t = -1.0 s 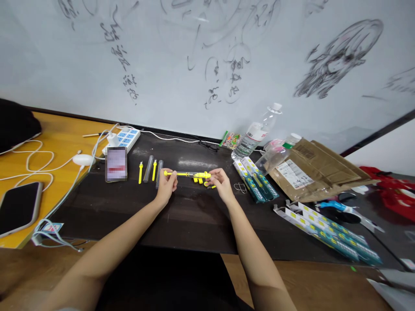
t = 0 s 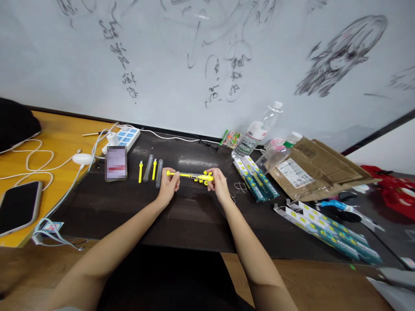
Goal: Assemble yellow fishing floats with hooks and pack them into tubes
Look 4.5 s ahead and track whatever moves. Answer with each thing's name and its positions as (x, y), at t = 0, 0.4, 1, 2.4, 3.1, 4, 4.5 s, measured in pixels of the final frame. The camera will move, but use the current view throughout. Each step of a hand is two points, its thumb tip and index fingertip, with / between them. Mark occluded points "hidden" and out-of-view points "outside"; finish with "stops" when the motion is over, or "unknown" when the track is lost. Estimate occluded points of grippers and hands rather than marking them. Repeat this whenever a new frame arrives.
yellow and clear plastic float assembly: (190, 175) (189, 175) (188, 175) (199, 180) (193, 187) stops
left hand: (179, 173)/(173, 172) (178, 172)/(172, 172) (178, 172)/(172, 172) (188, 189)/(185, 189) (191, 193)/(192, 188) (193, 191)/(200, 178) (194, 192)/(201, 179)
right hand: (212, 172)/(207, 174) (207, 178)/(207, 174) (206, 179)/(209, 176) (214, 177)/(215, 174) (204, 184)/(204, 180) (203, 181)/(204, 181) (203, 178)/(206, 185)

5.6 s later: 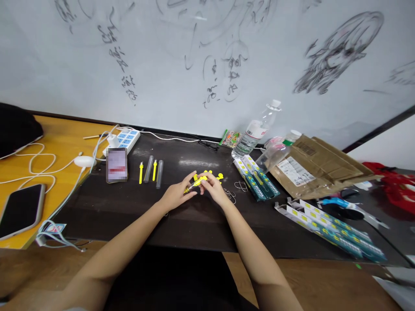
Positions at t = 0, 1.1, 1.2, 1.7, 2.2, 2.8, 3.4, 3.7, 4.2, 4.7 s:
right hand: (202, 180)/(200, 177) (208, 175)/(202, 172) (207, 176)/(202, 171) (209, 178)/(204, 173) (207, 185)/(205, 180) (206, 177)/(210, 180) (205, 179)/(203, 178) (204, 180)/(202, 178) (205, 179)/(201, 177) (239, 186)/(239, 183)

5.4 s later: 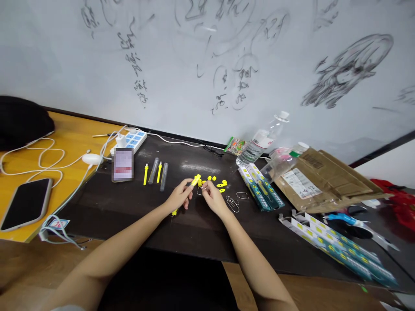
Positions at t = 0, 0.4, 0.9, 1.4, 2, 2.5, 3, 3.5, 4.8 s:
yellow and clear plastic float assembly: (187, 192) (186, 203) (185, 204) (181, 205) (183, 203) (182, 202) (181, 200) (193, 190) (195, 192)
thin rubber band: (200, 190) (201, 192) hidden hidden (203, 182) (203, 182) (201, 182) hidden hidden
left hand: (194, 186)/(195, 182) (197, 193)/(196, 194) (198, 194)/(196, 197) (198, 188)/(193, 193) (196, 183)/(196, 193) (194, 184)/(196, 197) (193, 185)/(195, 197) (196, 190)/(195, 191) (197, 196)/(197, 192)
right hand: (203, 189)/(202, 190) (203, 189)/(203, 191) (200, 190)/(199, 191) (199, 191)/(198, 188) (199, 185)/(201, 191) (200, 186)/(201, 191) (199, 185)/(200, 191) (207, 185)/(209, 184) (201, 189)/(199, 188)

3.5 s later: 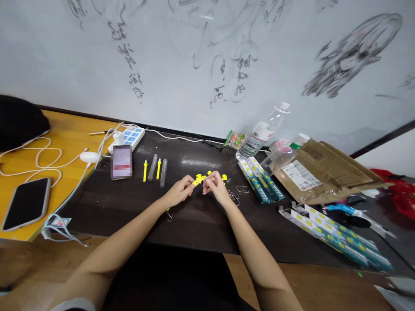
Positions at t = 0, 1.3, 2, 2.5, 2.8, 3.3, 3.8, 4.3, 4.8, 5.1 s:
yellow and clear plastic float assembly: (193, 185) (195, 187) (194, 185) (175, 162) (164, 158) (179, 166) (195, 179) (207, 185) (214, 179) (214, 179)
left hand: (195, 185)/(195, 186) (197, 191)/(196, 187) (195, 185)/(194, 181) (173, 167)/(176, 165) (162, 161)/(165, 159) (176, 167)/(179, 165) (191, 181)/(195, 180) (203, 199)/(206, 195) (205, 206)/(206, 194) (205, 203)/(204, 197)
right hand: (207, 180)/(209, 179) (201, 184)/(199, 183) (199, 183)/(199, 183) (205, 175)/(195, 183) (185, 174)/(179, 185) (153, 268)/(150, 263) (207, 169)/(199, 170) (215, 168)/(207, 168) (222, 165)/(215, 169) (223, 165)/(217, 168)

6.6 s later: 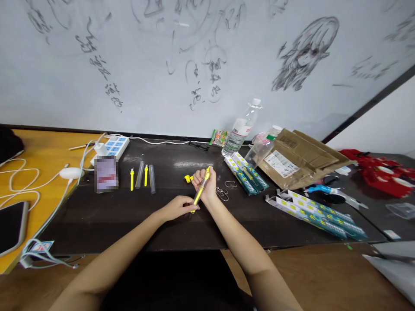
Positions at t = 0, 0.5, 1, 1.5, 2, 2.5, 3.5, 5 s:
yellow and clear plastic float assembly: (202, 188) (200, 180) (211, 178) (194, 181) (181, 186) (179, 187) (163, 181) (182, 203)
long teal and white packaging box: (305, 218) (305, 218) (305, 218) (305, 218) (305, 218) (315, 225) (194, 200) (232, 214)
left hand: (198, 208)/(198, 211) (192, 200)/(189, 192) (193, 204)/(193, 199) (187, 193)/(184, 177) (183, 189)/(185, 181) (182, 187)/(184, 183) (169, 179)/(169, 180) (185, 204)/(189, 200)
right hand: (213, 165)/(206, 179) (209, 163)/(203, 171) (225, 159)/(218, 169) (199, 170)/(191, 170) (274, 202)/(274, 194) (277, 209)/(281, 207) (177, 190)/(171, 178) (198, 206)/(196, 200)

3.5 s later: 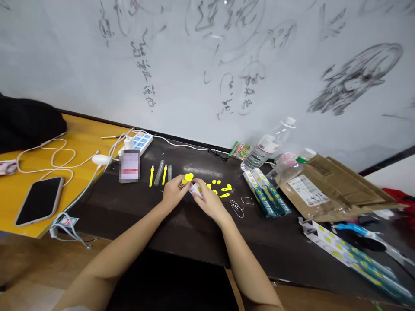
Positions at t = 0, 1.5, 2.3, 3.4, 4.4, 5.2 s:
yellow and clear plastic float assembly: (184, 182) (198, 208) (207, 216) (207, 200) (223, 194) hidden
long teal and white packaging box: (214, 208) (254, 233) (231, 243) (247, 255) (260, 250) (259, 253)
left hand: (190, 182)/(188, 183) (202, 211)/(205, 207) (200, 212)/(211, 203) (195, 170)/(190, 184) (230, 181)/(221, 189) (231, 194)/(230, 196)
right hand: (195, 194)/(192, 181) (214, 216)/(213, 209) (206, 222)/(200, 211) (218, 219)/(213, 207) (217, 201)/(225, 182) (221, 204)/(232, 187)

